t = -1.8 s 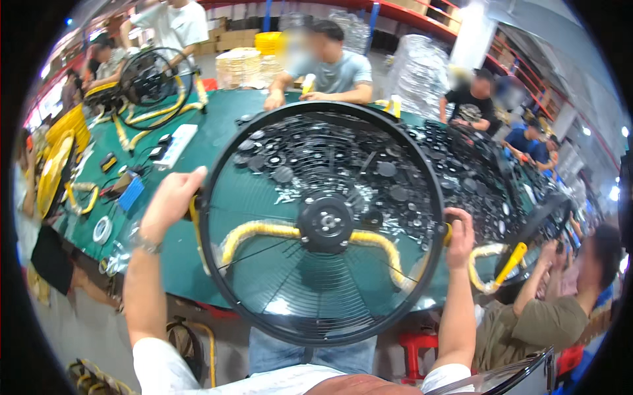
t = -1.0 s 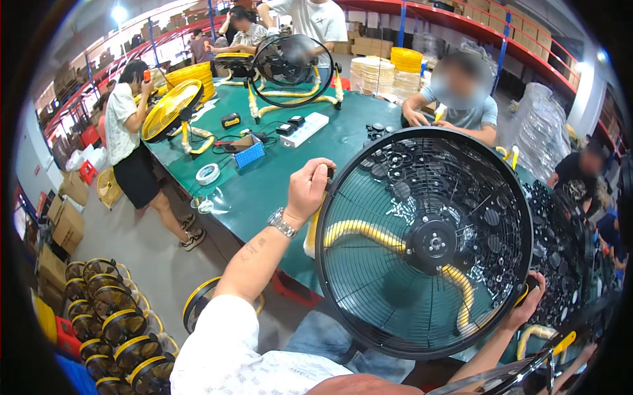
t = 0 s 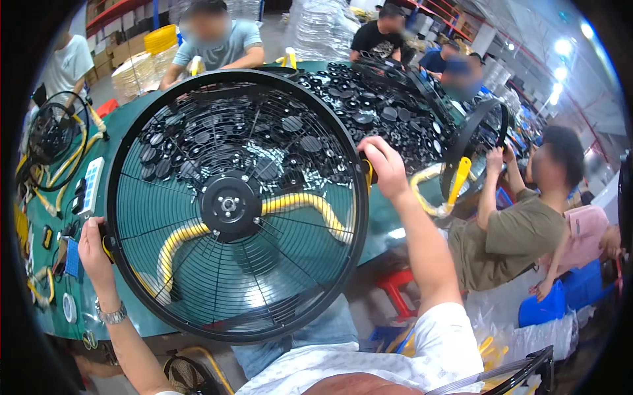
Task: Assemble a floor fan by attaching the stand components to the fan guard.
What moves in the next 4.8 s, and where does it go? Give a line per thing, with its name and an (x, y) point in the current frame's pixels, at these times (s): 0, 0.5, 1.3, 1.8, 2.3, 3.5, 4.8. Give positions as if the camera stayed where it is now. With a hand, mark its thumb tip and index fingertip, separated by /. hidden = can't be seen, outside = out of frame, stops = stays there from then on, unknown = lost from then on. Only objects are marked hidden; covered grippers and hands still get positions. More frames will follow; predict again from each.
black fan guard with attached yellow stand: (232, 207) (232, 206) (220, 210) (222, 213) (224, 210) (210, 220) (215, 188)
left hand: (90, 222)/(102, 224) (86, 225)/(97, 221) (98, 214)/(108, 231) (94, 219)/(106, 220) (95, 221)/(108, 227) (97, 209)/(113, 216) (98, 212)/(113, 219)
right hand: (368, 151)/(361, 150) (363, 148)/(357, 153) (378, 159)/(368, 147) (376, 155)/(366, 150) (374, 150)/(363, 148) (380, 218)/(362, 189) (385, 165)/(380, 142)

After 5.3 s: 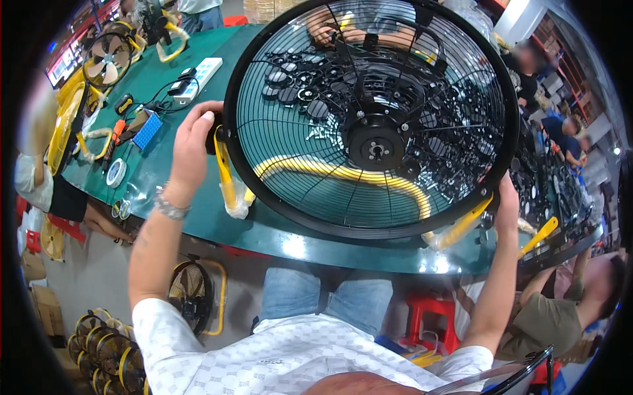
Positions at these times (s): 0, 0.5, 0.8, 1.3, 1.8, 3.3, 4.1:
black fan guard with attached yellow stand: (375, 143) (370, 144) (349, 141) (297, 124) (218, 96) (236, 33) (236, 33)
left hand: (202, 105)/(221, 104) (206, 99)/(219, 99) (207, 81)/(217, 99) (192, 62)/(199, 70) (215, 188)/(187, 146) (313, 198)/(318, 183) (375, 325)/(382, 320)
right hand: (505, 178)/(492, 172) (454, 244)/(438, 244) (424, 259)/(416, 267) (324, 270)/(326, 275) (189, 203)/(190, 185) (409, 329)/(414, 324) outside

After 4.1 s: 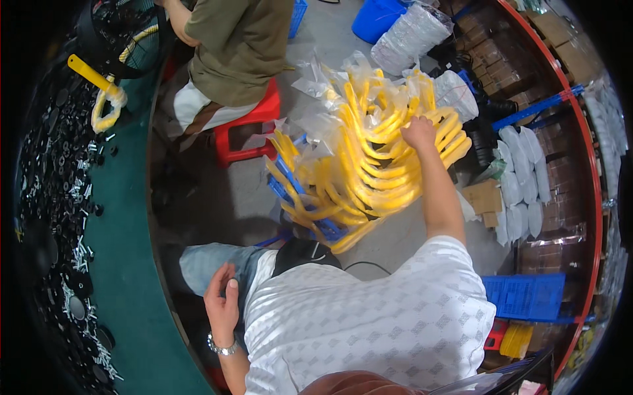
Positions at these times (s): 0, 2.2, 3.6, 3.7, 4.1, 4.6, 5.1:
yellow tubular stand in plastic wrap: hidden (371, 60) (128, 365) (127, 362) (116, 357) (115, 356) (119, 361)

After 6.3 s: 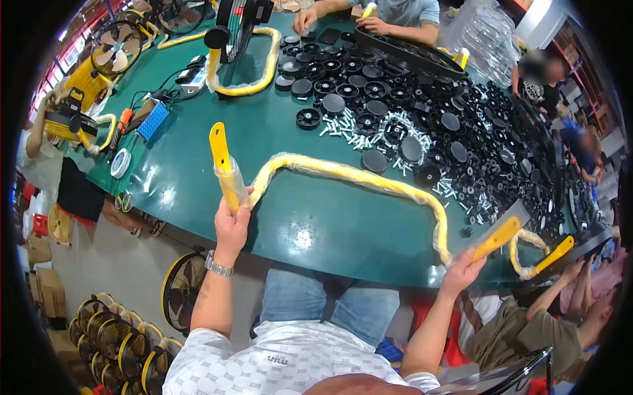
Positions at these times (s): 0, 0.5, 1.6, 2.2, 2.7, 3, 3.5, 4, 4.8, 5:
yellow tubular stand in plastic wrap: (354, 176) (356, 178) (363, 181) (374, 173) (374, 173) (374, 173) (374, 173) (374, 173) (358, 173) (364, 175)
round black plastic knob: (308, 118) (308, 118) (303, 117) (415, 361) outside outside hidden hidden hidden hidden
left hand: (244, 201)/(246, 189) (220, 171)/(209, 139) (249, 208)/(247, 199) (332, 230)/(340, 219) (399, 341)/(407, 341) (406, 333)/(409, 332) (380, 328)/(384, 326) (379, 345)/(386, 340) (229, 168)/(228, 155) (231, 180)/(228, 167)
right hand: (470, 250)/(475, 245) (463, 258)/(465, 255) (296, 128)/(303, 120) (397, 369)/(426, 351) outside outside outside unknown

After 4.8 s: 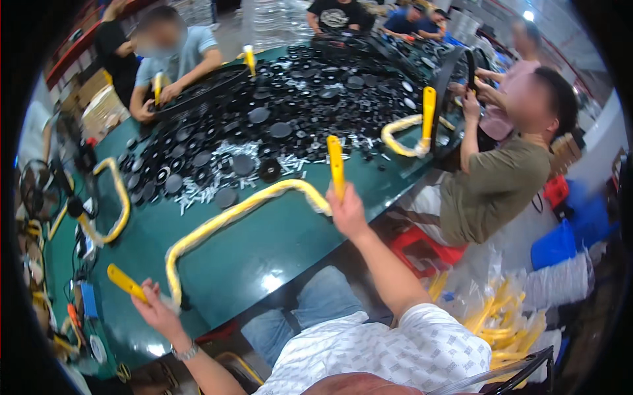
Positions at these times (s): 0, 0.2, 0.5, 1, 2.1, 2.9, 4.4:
left hand: (144, 289)/(139, 281) (155, 296)/(147, 289) (161, 294)/(153, 290) (178, 307)/(162, 302) (184, 291)/(162, 298) (179, 304)/(159, 309) (184, 308)/(165, 313)
right hand: (330, 193)/(337, 187) (329, 209)/(338, 201) (320, 202)/(326, 196) (320, 205)/(326, 193) (375, 82)/(380, 81) (344, 107)/(352, 103) (325, 86)/(340, 68)

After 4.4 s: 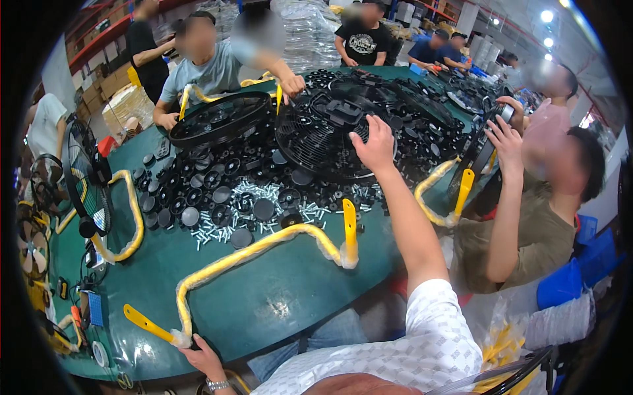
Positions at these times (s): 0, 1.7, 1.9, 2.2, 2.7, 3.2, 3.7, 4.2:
black fan guard with motor: (334, 128) (329, 116) (286, 233) (267, 272) (255, 284) (257, 279) (255, 271) (255, 271)
left hand: (194, 338)/(175, 339) (217, 361)/(211, 328) (208, 368)/(227, 333) (231, 364)/(230, 346) (233, 361)/(220, 348) (167, 330)/(166, 317) (177, 335)/(173, 323) (194, 342)/(179, 333)
right hand: (354, 135)/(371, 116) (300, 159)/(352, 95) (301, 245)/(288, 221) (293, 267)/(266, 267) (360, 290)/(336, 292) (335, 324)/(330, 302) (366, 289)/(359, 280) (343, 214)/(342, 208)

